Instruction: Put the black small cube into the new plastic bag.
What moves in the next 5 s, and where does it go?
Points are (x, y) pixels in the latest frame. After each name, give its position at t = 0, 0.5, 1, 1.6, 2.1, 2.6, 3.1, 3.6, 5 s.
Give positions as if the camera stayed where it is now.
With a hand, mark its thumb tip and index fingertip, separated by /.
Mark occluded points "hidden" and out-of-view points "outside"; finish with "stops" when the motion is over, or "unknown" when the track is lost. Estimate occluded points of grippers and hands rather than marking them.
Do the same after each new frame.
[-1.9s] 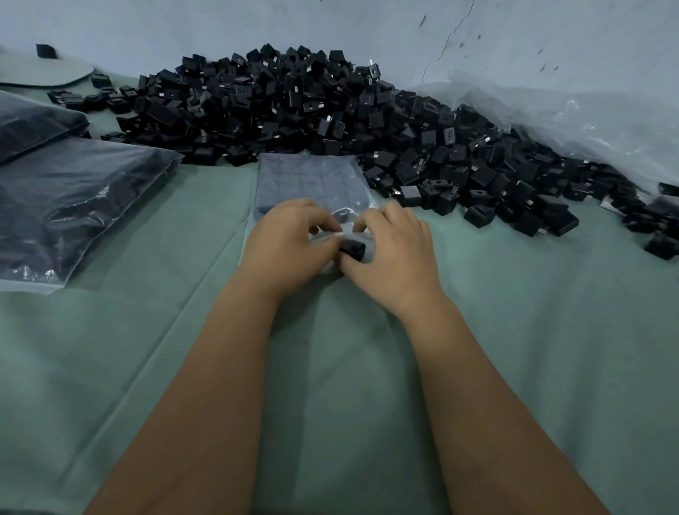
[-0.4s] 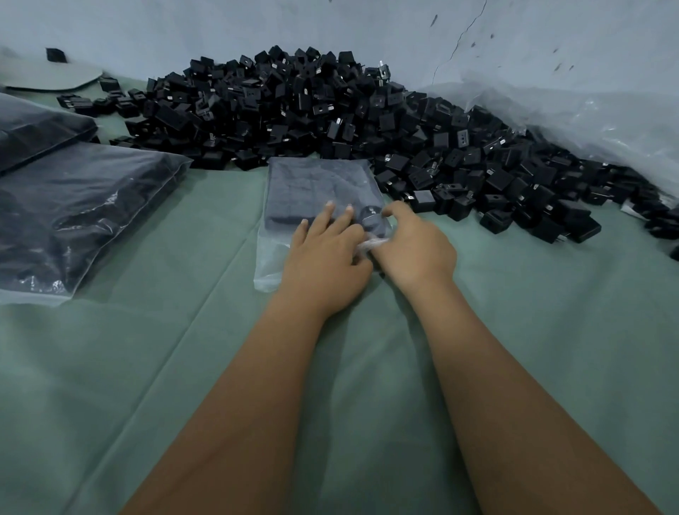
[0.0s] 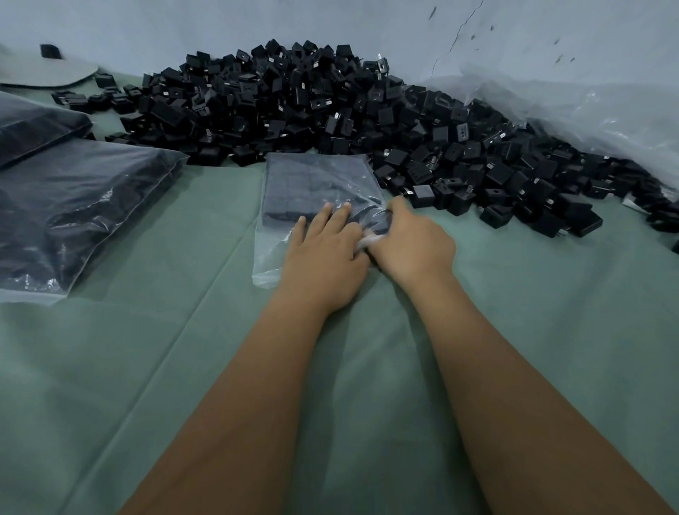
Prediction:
small black cube: (422, 195) (422, 195) (422, 195) (422, 195) (422, 195) (422, 195) (420, 198) (437, 201) (316, 270)
left hand: (356, 244)/(353, 246) (357, 246)/(356, 247) (358, 247)/(355, 247) (356, 246)/(347, 239) (357, 243)/(347, 241) (372, 224)/(353, 250) (343, 227)/(331, 225) (348, 231)/(336, 227) (251, 235)/(257, 227)
right hand: (363, 227)/(390, 214) (400, 234)/(387, 223) (401, 226)/(391, 221) (402, 239)/(375, 205) (392, 235)/(371, 218) (397, 202)/(372, 221) (416, 208)/(424, 182) (426, 199)/(436, 200) (310, 265)/(315, 277)

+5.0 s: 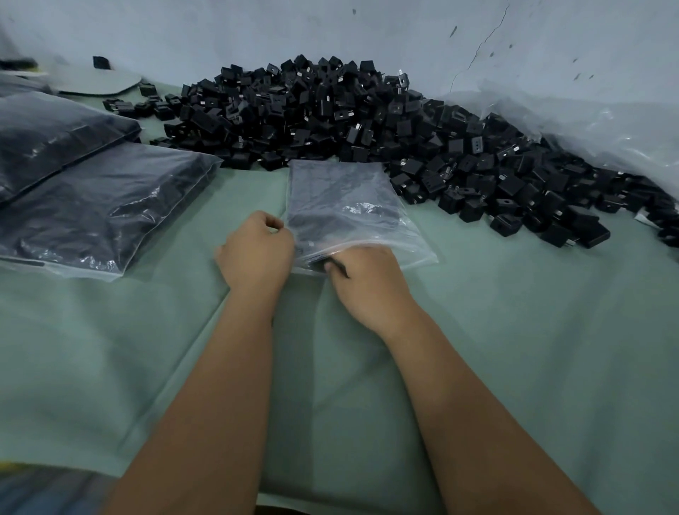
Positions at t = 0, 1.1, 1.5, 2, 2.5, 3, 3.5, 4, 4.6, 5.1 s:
small black cube: (506, 224) (466, 229) (453, 230) (357, 247) (346, 257) (329, 253) hidden hidden hidden hidden
small black cube: hidden hidden (426, 209) (426, 209) (426, 209) (426, 209) (426, 209) (426, 209) (424, 221) (450, 223)
left hand: (277, 231)/(283, 225) (282, 219)/(288, 216) (303, 226)/(310, 219) (351, 254)/(344, 232) (286, 199)/(309, 208) (261, 201)/(287, 200) (311, 210)/(324, 207) (343, 235)/(343, 237) (351, 254)/(353, 234) (353, 251)/(351, 231)
right hand: (329, 261)/(333, 272) (472, 229)/(498, 208) (444, 234)/(467, 202) (351, 257)/(353, 243) (344, 264)/(353, 264) (332, 268)/(323, 247) (325, 258)/(324, 258) (436, 231)/(436, 174) (415, 231)/(417, 202) (442, 211)/(442, 202)

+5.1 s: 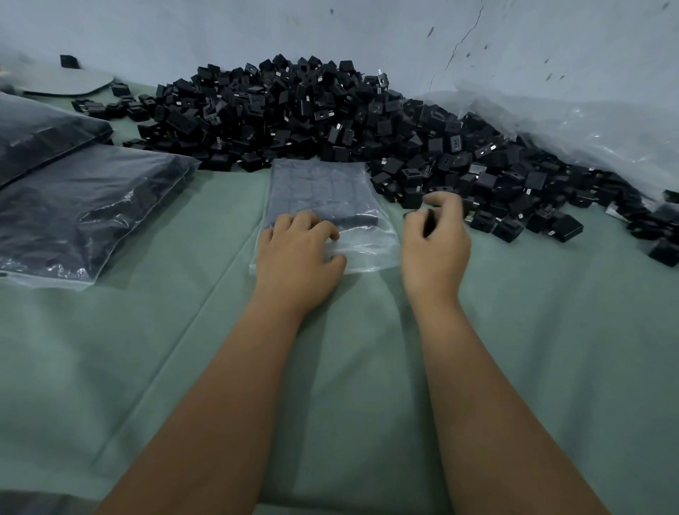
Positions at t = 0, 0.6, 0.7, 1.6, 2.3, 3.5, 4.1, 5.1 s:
small black cube: (430, 221) (336, 244) (333, 252) (327, 247) hidden hidden hidden hidden
small black cube: (412, 199) (412, 199) (412, 199) (412, 199) (412, 199) (424, 205) (358, 232) (351, 246)
left hand: (336, 251)/(333, 231) (311, 227)/(321, 224) (306, 224)/(314, 229) (305, 242)/(313, 223) (317, 252)/(331, 233) (319, 249)/(331, 229) (327, 235)/(330, 221) (323, 249)/(338, 229)
right hand: (423, 209)/(423, 200) (333, 233)/(346, 233) (331, 238)/(344, 246) (332, 255)/(333, 261) (369, 219)/(359, 228) (418, 207)/(429, 195) (358, 233)/(364, 220) (358, 243)/(368, 217)

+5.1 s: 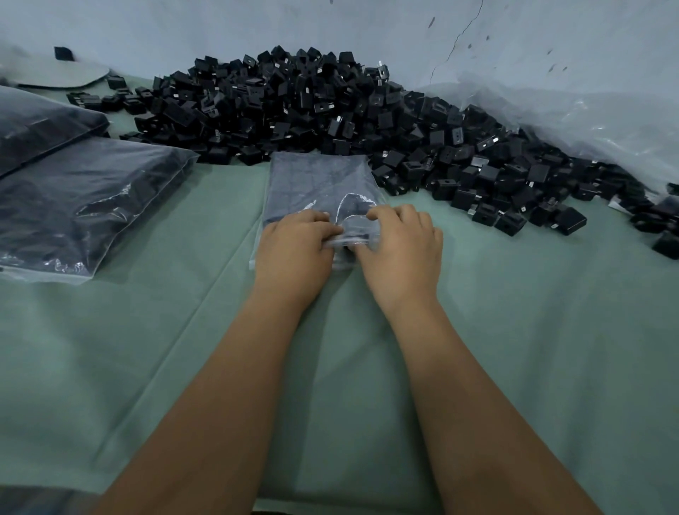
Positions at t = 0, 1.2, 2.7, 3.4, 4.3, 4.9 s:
small black cube: (485, 214) (485, 214) (377, 237) (376, 242) (380, 235) (385, 234)
left hand: (324, 242)/(340, 222) (343, 230)/(346, 226) (352, 224)/(357, 198) (351, 239)/(363, 202) (355, 243)/(365, 198) (355, 243)/(362, 204)
right hand: (359, 237)/(370, 211) (378, 227)/(370, 228) (360, 240)/(375, 228) (359, 245)/(393, 226) (370, 239)/(395, 228) (376, 234)/(388, 223)

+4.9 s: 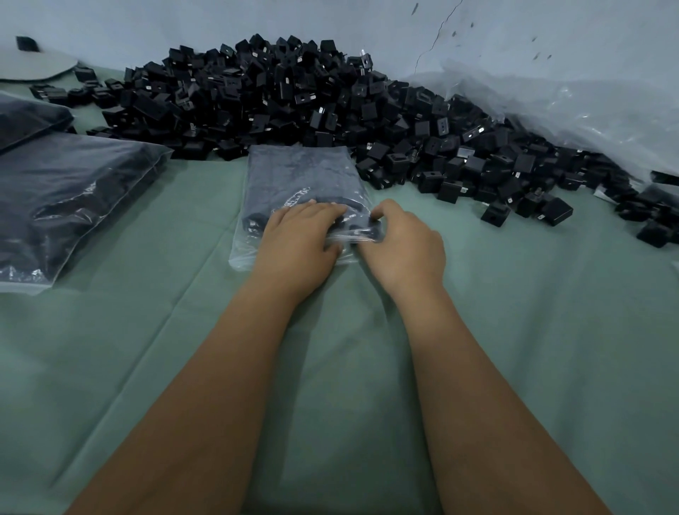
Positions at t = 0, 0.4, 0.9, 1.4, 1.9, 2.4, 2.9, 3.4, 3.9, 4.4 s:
clear plastic bag of cubes: (303, 198) (304, 197) (304, 197) (299, 198) (315, 203) (315, 187) stops
small black cube: (556, 210) (556, 210) (556, 210) (556, 210) (556, 210) (556, 210) (556, 210) (556, 210) (556, 210) (549, 195)
left hand: (338, 240)/(344, 199) (338, 239)/(341, 201) (338, 237)/(341, 200) (360, 240)/(359, 234) (301, 227)/(292, 197) (311, 209)/(300, 178) (309, 213)/(290, 180) (302, 227)/(290, 189) (324, 230)/(320, 195) (310, 222)/(316, 195)
right hand: (360, 229)/(372, 218) (379, 235)/(388, 249) (378, 223)/(379, 229) (376, 226)/(354, 215) (352, 232)/(354, 249) (336, 228)/(344, 206) (372, 209)/(365, 219) (451, 222)/(447, 209) (425, 208)/(430, 186) (502, 178)/(519, 172)

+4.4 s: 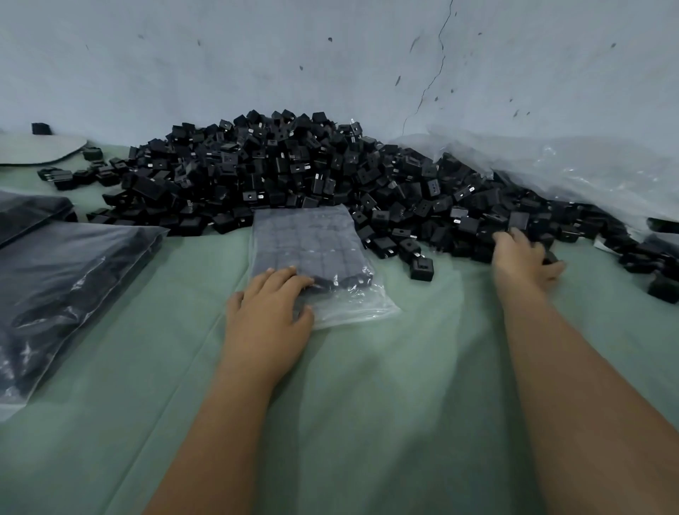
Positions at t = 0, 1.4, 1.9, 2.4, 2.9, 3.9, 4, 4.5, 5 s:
small black cube: (550, 259) (373, 259) (305, 319) (272, 337) (257, 335) hidden hidden hidden hidden
small black cube: hidden hidden (395, 291) (395, 291) (395, 291) (395, 291) (397, 290) (405, 286) (302, 321)
left hand: (305, 301)/(311, 272) (304, 297)/(306, 295) (289, 277)/(293, 281) (229, 304)/(238, 293) (227, 294)/(233, 295) (259, 294)/(268, 287) (260, 295)/(269, 287) (288, 317)/(285, 287) (274, 292)/(278, 282)
right hand: (499, 239)/(515, 231) (375, 259)/(384, 233) (296, 324)/(304, 293) (292, 328)/(277, 324) (274, 345)/(258, 317) (315, 295)/(311, 300) (368, 276)/(355, 259) (402, 293)/(413, 275) (303, 331)/(306, 317)

